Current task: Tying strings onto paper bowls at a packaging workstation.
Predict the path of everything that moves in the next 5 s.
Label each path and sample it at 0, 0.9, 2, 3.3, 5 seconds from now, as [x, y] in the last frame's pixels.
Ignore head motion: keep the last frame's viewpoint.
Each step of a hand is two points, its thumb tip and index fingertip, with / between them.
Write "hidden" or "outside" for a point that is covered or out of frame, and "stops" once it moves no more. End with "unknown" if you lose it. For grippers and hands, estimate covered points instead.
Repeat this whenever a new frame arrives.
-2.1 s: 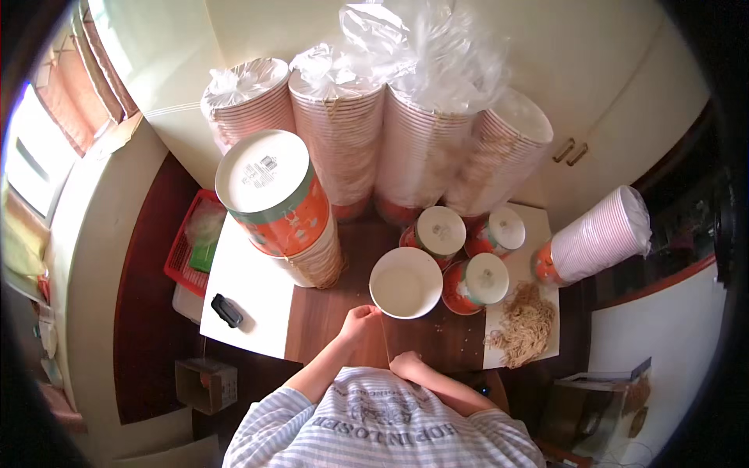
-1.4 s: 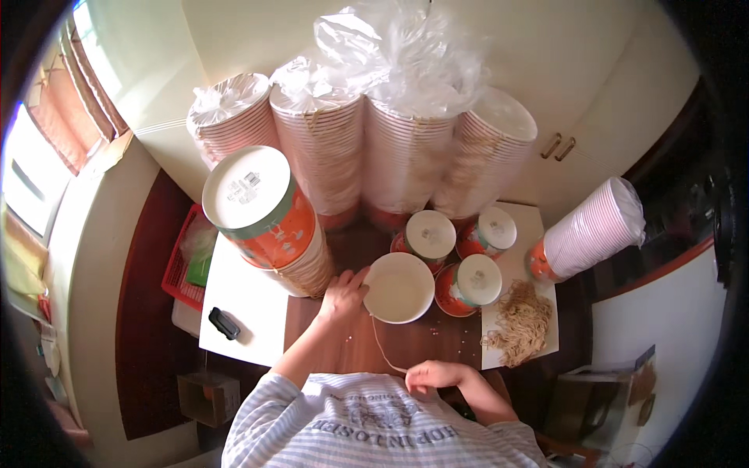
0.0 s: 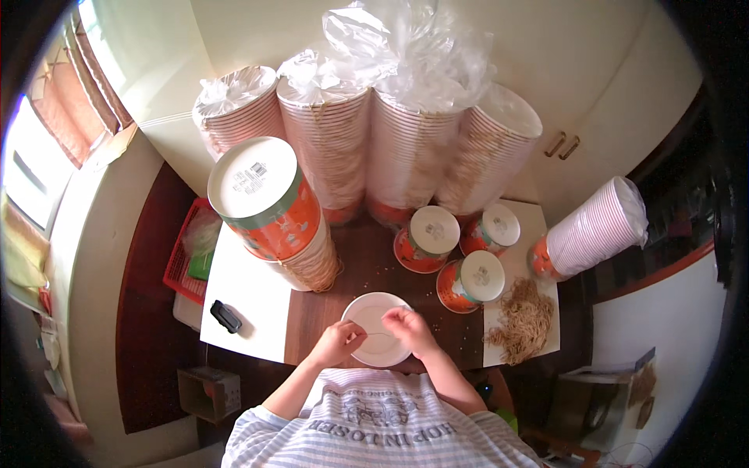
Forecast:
orange and green paper bowl: [378, 329] [381, 330] [383, 330] [399, 328] [398, 328]
piece of tan twine: [384, 336] [390, 311] [387, 311] [404, 325] [405, 317]
left hand: [364, 337]/[364, 334] [343, 317]/[344, 313] [344, 317]/[345, 309] [369, 334]/[370, 326] [362, 331]/[356, 325]
right hand: [385, 318]/[384, 316] [354, 314]/[353, 311] [352, 313]/[354, 312] [379, 326]/[371, 314] [362, 334]/[364, 320]

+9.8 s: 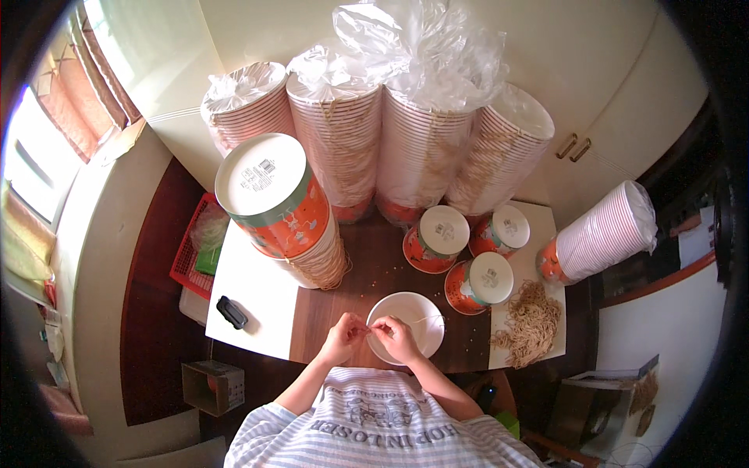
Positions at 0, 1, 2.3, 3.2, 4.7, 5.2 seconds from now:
orange and green paper bowl: [405, 328] [406, 328] [406, 329] [400, 328] [398, 327] [397, 312]
piece of tan twine: [413, 321] [414, 323] [412, 329] [377, 334] [361, 344] [410, 334]
left hand: [363, 331]/[362, 323] [364, 329]/[362, 321] [371, 335]/[368, 332] [369, 330]/[369, 328] [353, 341]/[357, 345] [360, 334]/[361, 341]
right hand: [375, 328]/[375, 326] [374, 330]/[376, 328] [380, 330]/[378, 331] [378, 334]/[377, 335] [361, 359]/[363, 358] [382, 359]/[385, 359]

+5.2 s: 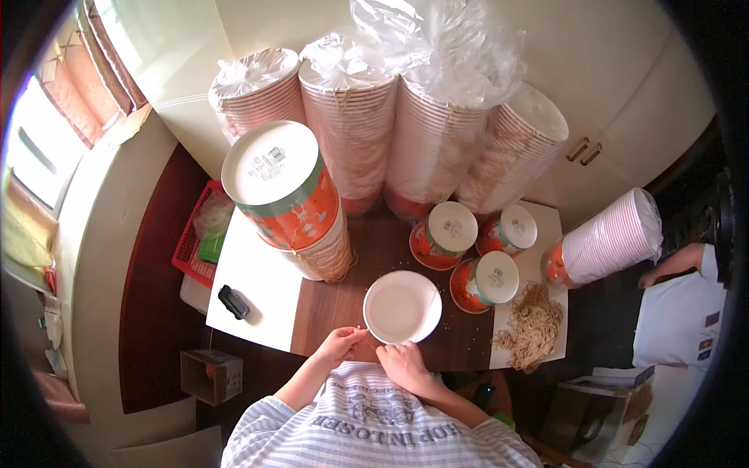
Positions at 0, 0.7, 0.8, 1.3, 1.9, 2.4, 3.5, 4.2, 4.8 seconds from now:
orange and green paper bowl: [401, 308] [396, 300] [396, 300] [397, 300] [395, 298] [355, 340] [277, 166] [280, 180] [280, 180]
piece of tan twine: [413, 331] [416, 304] [416, 305] [417, 303] [417, 301] hidden hidden hidden hidden
left hand: [363, 329]/[364, 336] [369, 329]/[373, 334] [371, 328]/[374, 333] [373, 331]/[375, 333] [363, 325]/[363, 326] [322, 318]/[329, 293] [246, 209]/[253, 218] [258, 233]/[262, 246] [363, 326]/[358, 332]
right hand: [384, 355]/[387, 355] [379, 353]/[379, 355] [380, 354]/[380, 356] [380, 354]/[380, 355] [392, 341]/[396, 335] [404, 332]/[404, 326] [336, 168]/[331, 155] [344, 220]/[342, 199] [447, 255]/[448, 247]

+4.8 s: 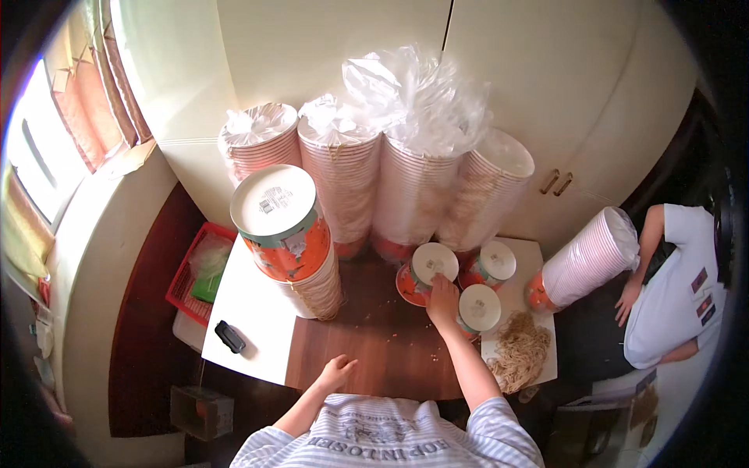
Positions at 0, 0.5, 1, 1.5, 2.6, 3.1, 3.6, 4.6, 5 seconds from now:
orange and green paper bowl: [427, 273] [385, 322] [383, 354] [390, 364] stops
piece of tan twine: hidden hidden hidden hidden [493, 351] [397, 345] [392, 350] [385, 359] [393, 355]
left hand: [355, 361]/[350, 366] [338, 346]/[332, 328] [349, 361]/[343, 341] [359, 370]/[345, 352] [354, 369]/[347, 346] [362, 359]/[360, 349] [386, 359]/[384, 352] [376, 361]/[378, 362] [385, 336]/[387, 328]
right hand: [431, 291]/[432, 283] [434, 313]/[428, 313] [416, 350]/[413, 348] [487, 363]/[487, 360] [487, 343]/[491, 342] [409, 343]/[410, 341] [412, 338]/[412, 336] [380, 362]/[380, 355] [388, 354]/[387, 353]

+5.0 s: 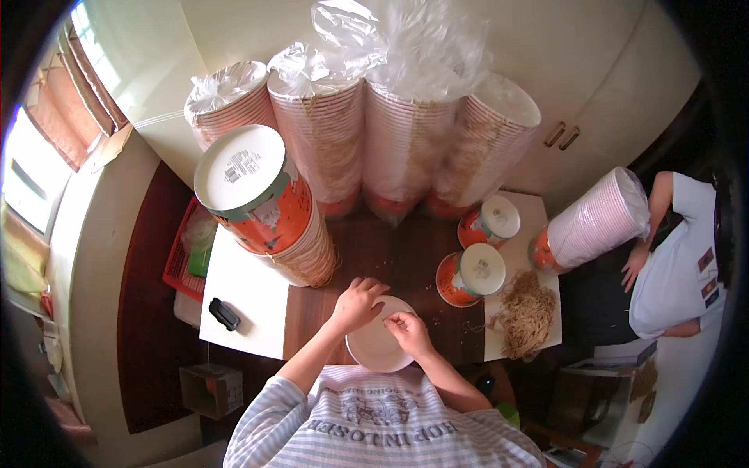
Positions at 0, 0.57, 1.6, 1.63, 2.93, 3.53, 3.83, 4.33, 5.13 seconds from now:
orange and green paper bowl: [384, 333] [400, 335] stops
piece of tan twine: [392, 322] [396, 309] [396, 307] [396, 307] [379, 322] [384, 316] [382, 317] [400, 303] [389, 304]
left hand: [383, 302]/[384, 293] [371, 318]/[368, 311] [370, 318]/[368, 312] [370, 318]/[368, 312] [344, 312]/[351, 311] [375, 325]/[376, 320] [372, 322]/[373, 320] [365, 320]/[362, 316] [362, 314]/[361, 308]
right hand: [387, 321]/[386, 321] [381, 314]/[382, 314] [378, 313]/[380, 314] [378, 313]/[380, 314] [385, 334]/[391, 330] [390, 318]/[387, 314] [383, 324]/[382, 318] [370, 329]/[372, 325] [375, 317]/[377, 316]

